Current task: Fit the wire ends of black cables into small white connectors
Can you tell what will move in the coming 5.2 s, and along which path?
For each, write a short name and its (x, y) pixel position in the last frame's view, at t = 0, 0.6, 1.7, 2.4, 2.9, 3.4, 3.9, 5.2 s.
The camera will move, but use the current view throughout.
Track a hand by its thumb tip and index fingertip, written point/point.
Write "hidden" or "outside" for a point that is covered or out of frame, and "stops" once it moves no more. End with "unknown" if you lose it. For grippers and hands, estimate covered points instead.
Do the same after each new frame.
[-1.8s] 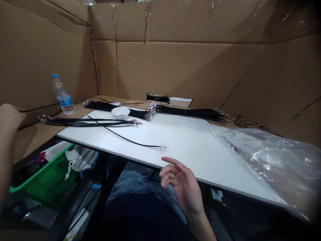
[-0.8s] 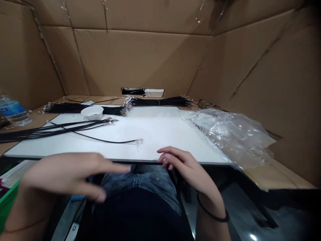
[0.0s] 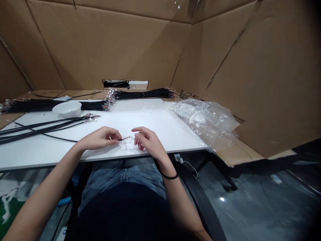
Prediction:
left hand: (121, 142)/(122, 143) (122, 140)/(127, 137) (121, 142)/(122, 140) (121, 140)/(122, 141) (122, 143)/(124, 138) (121, 143)/(125, 141) (122, 144)/(127, 135) (122, 151)/(123, 146)
right hand: (134, 135)/(131, 134) (133, 134)/(130, 131) (126, 139)/(131, 147) (128, 136)/(129, 138) (125, 138)/(127, 138) (128, 139)/(127, 134) (127, 138)/(126, 134) (127, 143)/(128, 132)

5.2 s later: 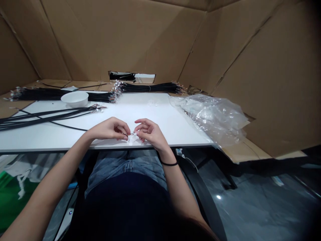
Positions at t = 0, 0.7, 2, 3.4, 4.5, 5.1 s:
left hand: (129, 140)/(129, 137) (129, 139)/(129, 135) (131, 130)/(130, 131) (128, 133)/(134, 130) (128, 132)/(129, 132) (127, 134)/(129, 134)
right hand: (134, 133)/(135, 123) (133, 134)/(134, 127) (133, 133)/(134, 130) (134, 131)/(134, 128) (133, 135)/(134, 133) (133, 136)/(133, 134)

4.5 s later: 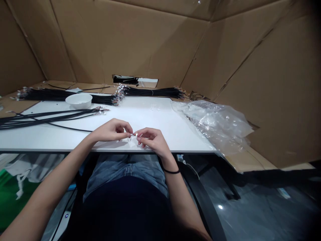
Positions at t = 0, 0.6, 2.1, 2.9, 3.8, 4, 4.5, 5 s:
black cable with colored wire ends: (74, 129) (75, 128) (73, 131) (72, 132) (71, 135) (71, 136) (72, 135) (74, 137)
right hand: (135, 140)/(136, 137) (135, 140)/(136, 138) (135, 141)/(135, 138) (133, 137)/(135, 136) (134, 134)/(137, 135) (135, 134)/(136, 135) stops

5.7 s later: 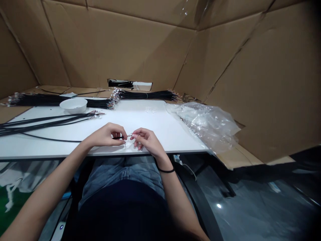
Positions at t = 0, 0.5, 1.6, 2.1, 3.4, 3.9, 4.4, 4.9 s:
left hand: (124, 142)/(125, 142) (123, 141)/(124, 141) (125, 140)/(124, 139) (125, 140)/(124, 140) (125, 141)/(124, 140) (127, 143)/(124, 142) (126, 144)/(126, 144) (127, 131)/(125, 133)

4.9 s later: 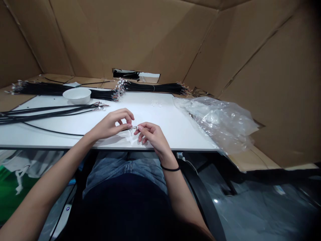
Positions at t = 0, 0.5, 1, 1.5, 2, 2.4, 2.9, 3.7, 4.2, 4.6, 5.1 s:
black cable with colored wire ends: (71, 134) (71, 132) (71, 133) (71, 132) (74, 131) (80, 129) (80, 131) (72, 138) (69, 139) (71, 139) (73, 139)
small white connector: (136, 127) (135, 123) (133, 124) (133, 125) (135, 125) (144, 129) (147, 136) (141, 133) (139, 139) stops
left hand: (133, 126)/(130, 127) (132, 127)/(130, 128) (131, 124)/(130, 122) (133, 129)/(131, 128) (134, 127)/(131, 128) (137, 131)/(137, 134) unknown
right hand: (137, 126)/(137, 130) (134, 123)/(134, 125) (135, 123)/(134, 126) (134, 124)/(134, 126) (136, 124)/(135, 124) (145, 128)/(142, 128) (146, 133)/(143, 136) (141, 127)/(144, 141) (139, 131)/(143, 145) (137, 132)/(142, 146) (136, 132)/(143, 147)

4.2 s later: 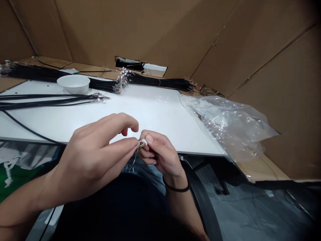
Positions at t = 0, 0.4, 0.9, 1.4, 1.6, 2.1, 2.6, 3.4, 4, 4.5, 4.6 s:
black cable with colored wire ends: (53, 141) (55, 141) (57, 143) (57, 142) (59, 142) (58, 142) (41, 146) (27, 150) (30, 152) (33, 148) (33, 149)
left hand: (130, 143)/(136, 150) (133, 139)/(140, 141) (133, 147)/(143, 147) (131, 150)/(135, 155) (132, 150)/(140, 150) (135, 145)/(135, 150) (137, 142)/(132, 148) (133, 143)/(132, 150) (132, 148)/(131, 155) (134, 144)/(137, 149) (134, 144)/(137, 150)
right hand: (145, 134)/(148, 150) (143, 134)/(148, 151) (142, 134)/(149, 153) (142, 135)/(150, 153) (142, 135)/(150, 152) (142, 135)/(150, 153) (141, 136)/(148, 153) (141, 138)/(147, 153) (141, 139)/(149, 156) (147, 137)/(149, 153) (147, 138)/(148, 153)

